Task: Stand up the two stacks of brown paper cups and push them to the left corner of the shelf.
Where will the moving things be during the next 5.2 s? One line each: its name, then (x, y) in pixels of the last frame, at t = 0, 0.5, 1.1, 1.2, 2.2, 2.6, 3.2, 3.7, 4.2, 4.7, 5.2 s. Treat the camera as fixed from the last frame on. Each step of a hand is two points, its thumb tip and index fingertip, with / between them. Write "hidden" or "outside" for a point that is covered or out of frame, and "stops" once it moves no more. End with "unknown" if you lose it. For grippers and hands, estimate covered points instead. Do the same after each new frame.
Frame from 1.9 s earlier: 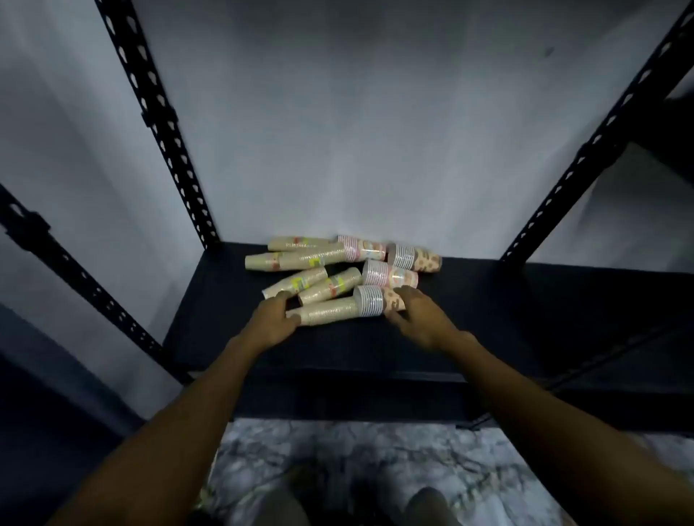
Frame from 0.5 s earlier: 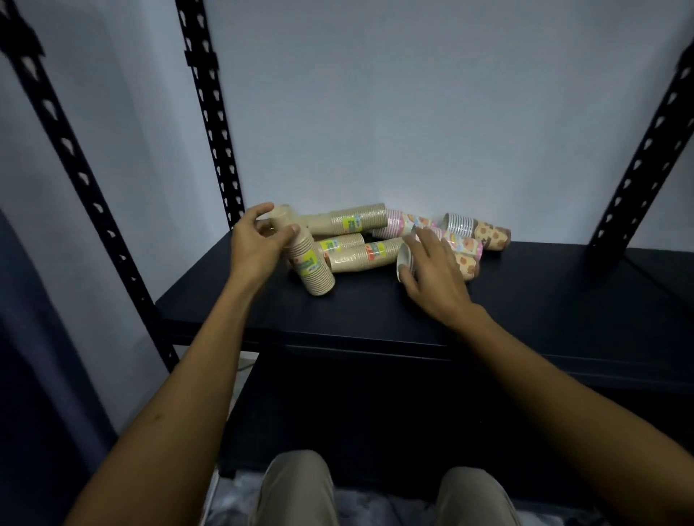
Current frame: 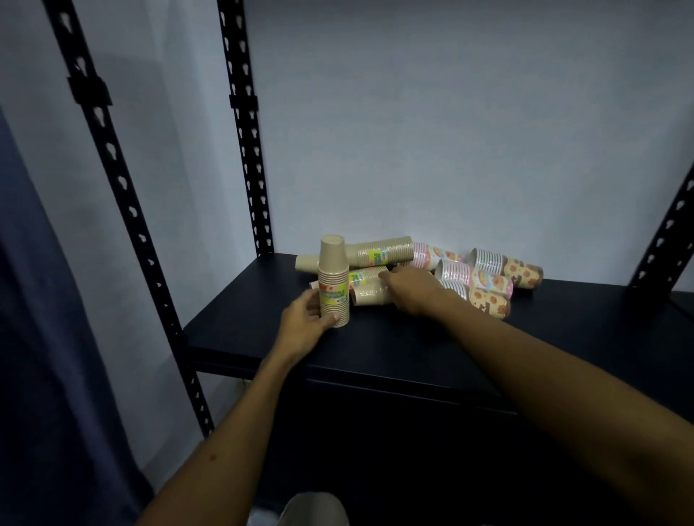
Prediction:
brown paper cup stack: (334, 282) (333, 281) (324, 279) (324, 280) (330, 281) (332, 281) (331, 282) (329, 284) (246, 294) (232, 265) (245, 251)
brown paper cup stack: (372, 292) (372, 296) (367, 273) (367, 279) (363, 280) (365, 280) (363, 280) (361, 281) (280, 287) (261, 259) (270, 246)
left hand: (341, 315)/(329, 287) (337, 317)/(329, 292) (329, 314)/(320, 292) (329, 315)/(320, 292) (338, 314)/(327, 294) (339, 315)/(330, 293) (340, 318)/(327, 294) (336, 320)/(325, 297) (256, 332)/(245, 312) (241, 293)/(231, 281) (251, 278)/(231, 258)
right hand: (395, 295)/(387, 282) (399, 301)/(386, 279) (371, 277)/(372, 253) (369, 284)/(375, 260) (357, 314)/(363, 293) (357, 313)/(368, 293) (360, 315)/(365, 292) (359, 316)/(362, 295) (280, 324)/(286, 305) (261, 288)/(268, 273) (269, 273)/(275, 259)

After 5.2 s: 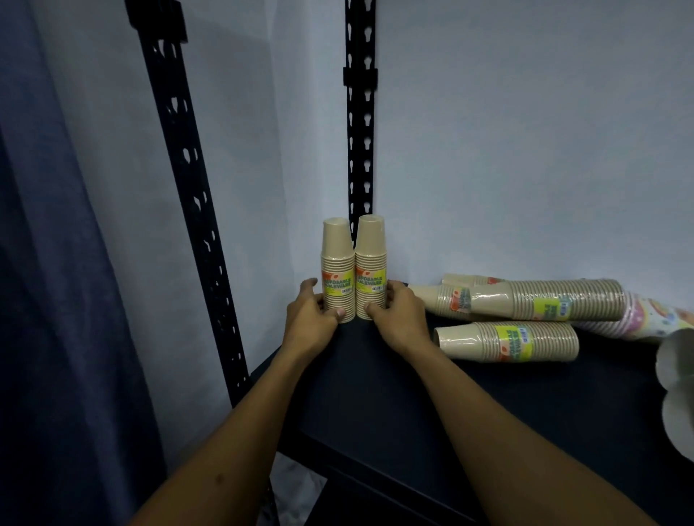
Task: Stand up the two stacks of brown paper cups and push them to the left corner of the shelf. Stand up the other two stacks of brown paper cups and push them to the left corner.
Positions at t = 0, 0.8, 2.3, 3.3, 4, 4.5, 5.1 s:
brown paper cup stack: (338, 271) (338, 270) (336, 272) (353, 274) stops
brown paper cup stack: (371, 268) (371, 268) (371, 270) (400, 268) stops
brown paper cup stack: (507, 342) (507, 342) (507, 342) (514, 346) (452, 329) (444, 323) (433, 314)
brown paper cup stack: (548, 300) (548, 300) (548, 300) (507, 298) (477, 292) (468, 310) (465, 309)
left hand: (342, 308)/(319, 279) (345, 305)/(330, 288) (331, 306)/(308, 282) (488, 364)/(461, 319) (426, 304)/(409, 263) (447, 308)/(426, 274) (444, 350)/(419, 320)
right hand: (366, 304)/(375, 286) (370, 306)/(380, 285) (380, 311)/(379, 294) (587, 310)/(572, 275) (525, 344)/(517, 307) (476, 363)/(479, 335) (470, 355)/(478, 324)

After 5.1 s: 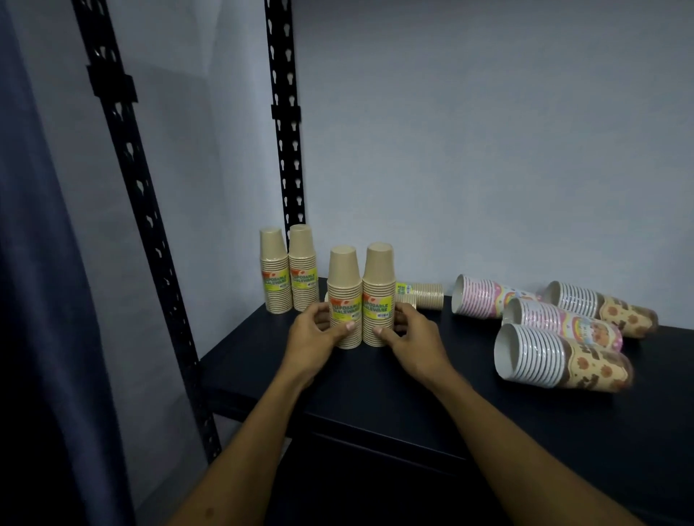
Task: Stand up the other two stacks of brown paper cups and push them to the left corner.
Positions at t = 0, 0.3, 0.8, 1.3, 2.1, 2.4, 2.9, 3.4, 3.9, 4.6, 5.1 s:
brown paper cup stack: (345, 297) (346, 296) (346, 296) (345, 296) (259, 302) (261, 295) (280, 285) stops
brown paper cup stack: (378, 295) (379, 296) (380, 296) (379, 296) (293, 297) (294, 291) (313, 281) (309, 279) stops
left hand: (355, 324)/(339, 304) (353, 327)/(343, 301) (356, 334)/(341, 305) (355, 334)/(337, 307) (270, 339)/(256, 318) (273, 330)/(258, 313) (291, 317)/(276, 301) (283, 319)/(270, 301) (282, 318)/(267, 306) (282, 318)/(266, 305) (277, 322)/(261, 314)
right hand: (374, 326)/(381, 303) (380, 327)/(382, 305) (382, 326)/(387, 297) (376, 325)/(386, 300) (291, 327)/(299, 299) (293, 319)/(302, 291) (313, 308)/(321, 286) (307, 308)/(319, 294) (309, 310)/(320, 293) (310, 310)/(320, 293) (317, 313)/(328, 300)

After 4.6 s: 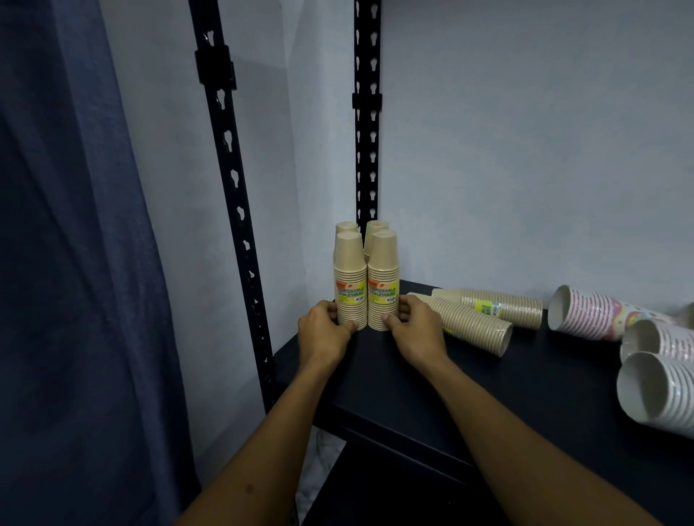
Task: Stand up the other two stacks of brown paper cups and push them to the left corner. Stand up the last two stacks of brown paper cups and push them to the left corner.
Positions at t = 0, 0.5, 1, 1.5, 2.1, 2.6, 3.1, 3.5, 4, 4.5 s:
brown paper cup stack: (466, 323) (466, 323) (466, 323) (466, 323) (489, 323) (500, 284) (482, 287) stops
brown paper cup stack: (489, 306) (489, 306) (489, 306) (478, 303) (497, 304) (512, 286) (503, 290) (510, 294) (504, 295) (503, 295)
left hand: (355, 319)/(338, 304) (351, 323)/(333, 313) (363, 358)/(365, 353) (445, 329)/(420, 356) (490, 315)/(450, 327) (497, 314)/(462, 279) (495, 329)/(460, 296) (477, 336)/(458, 294) (485, 336)/(458, 292) (484, 331)/(460, 306)
right hand: (384, 313)/(394, 296) (394, 317)/(404, 304) (469, 346)/(466, 334) (526, 318)/(519, 299) (539, 329)/(539, 307) (534, 316)/(535, 297) (521, 323)/(525, 300) (511, 336)/(519, 304) (504, 334)/(515, 297) (509, 330)/(514, 296)

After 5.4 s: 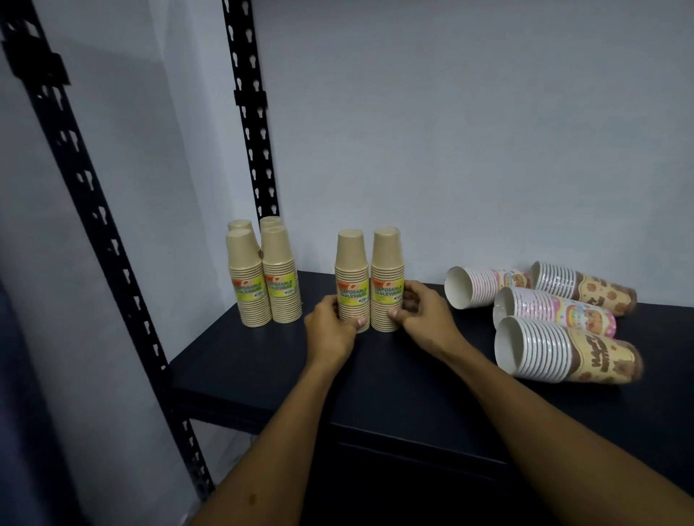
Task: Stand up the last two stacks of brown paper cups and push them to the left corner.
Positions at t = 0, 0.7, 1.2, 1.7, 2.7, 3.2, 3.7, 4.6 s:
brown paper cup stack: (352, 281) (246, 300) (245, 298) stops
brown paper cup stack: (387, 279) (284, 296) stops
left hand: (366, 318)/(348, 299) (261, 340)/(245, 317) (261, 338)/(244, 311) (260, 347)/(242, 320) (258, 341)/(240, 320) (260, 341)/(241, 322) (259, 345)/(235, 323) (358, 360)/(361, 359)
right hand: (389, 313)/(391, 284) (287, 331)/(291, 301) (286, 325)/(292, 296) (288, 333)/(296, 301) (288, 332)/(297, 305) (289, 332)/(296, 304) (293, 331)/(301, 304) (419, 393)/(412, 375)

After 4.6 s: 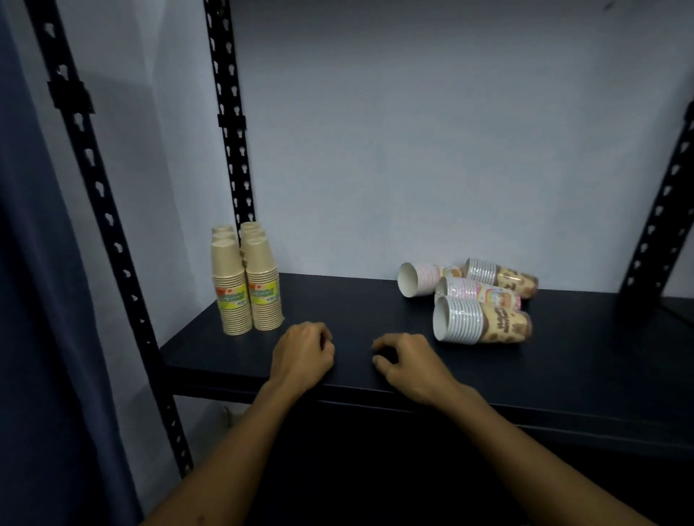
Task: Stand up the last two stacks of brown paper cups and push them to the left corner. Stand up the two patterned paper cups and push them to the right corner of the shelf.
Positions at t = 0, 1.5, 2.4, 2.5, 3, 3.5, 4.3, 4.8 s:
brown cookie-patterned cup stack: (484, 322) (403, 293) (407, 290) (408, 289) (413, 290) (410, 289) (409, 290) (456, 296)
pink rainbow-patterned cup stack: (478, 294) (472, 300) (474, 289) (469, 293) (457, 290) (456, 291) (454, 292) (508, 301)
left hand: (328, 335)/(330, 335) (419, 319)/(402, 292) (424, 309)/(401, 288) (424, 309)/(401, 288) (426, 318)/(386, 277) (422, 318)/(400, 298) (421, 318)/(401, 297) (474, 325)/(452, 304)
right hand: (374, 355)/(370, 344) (519, 312)/(532, 305) (481, 266)/(510, 251) (466, 271)/(497, 247) (444, 308)/(470, 266) (446, 311)/(465, 275) (447, 311)/(465, 277) (497, 319)/(526, 287)

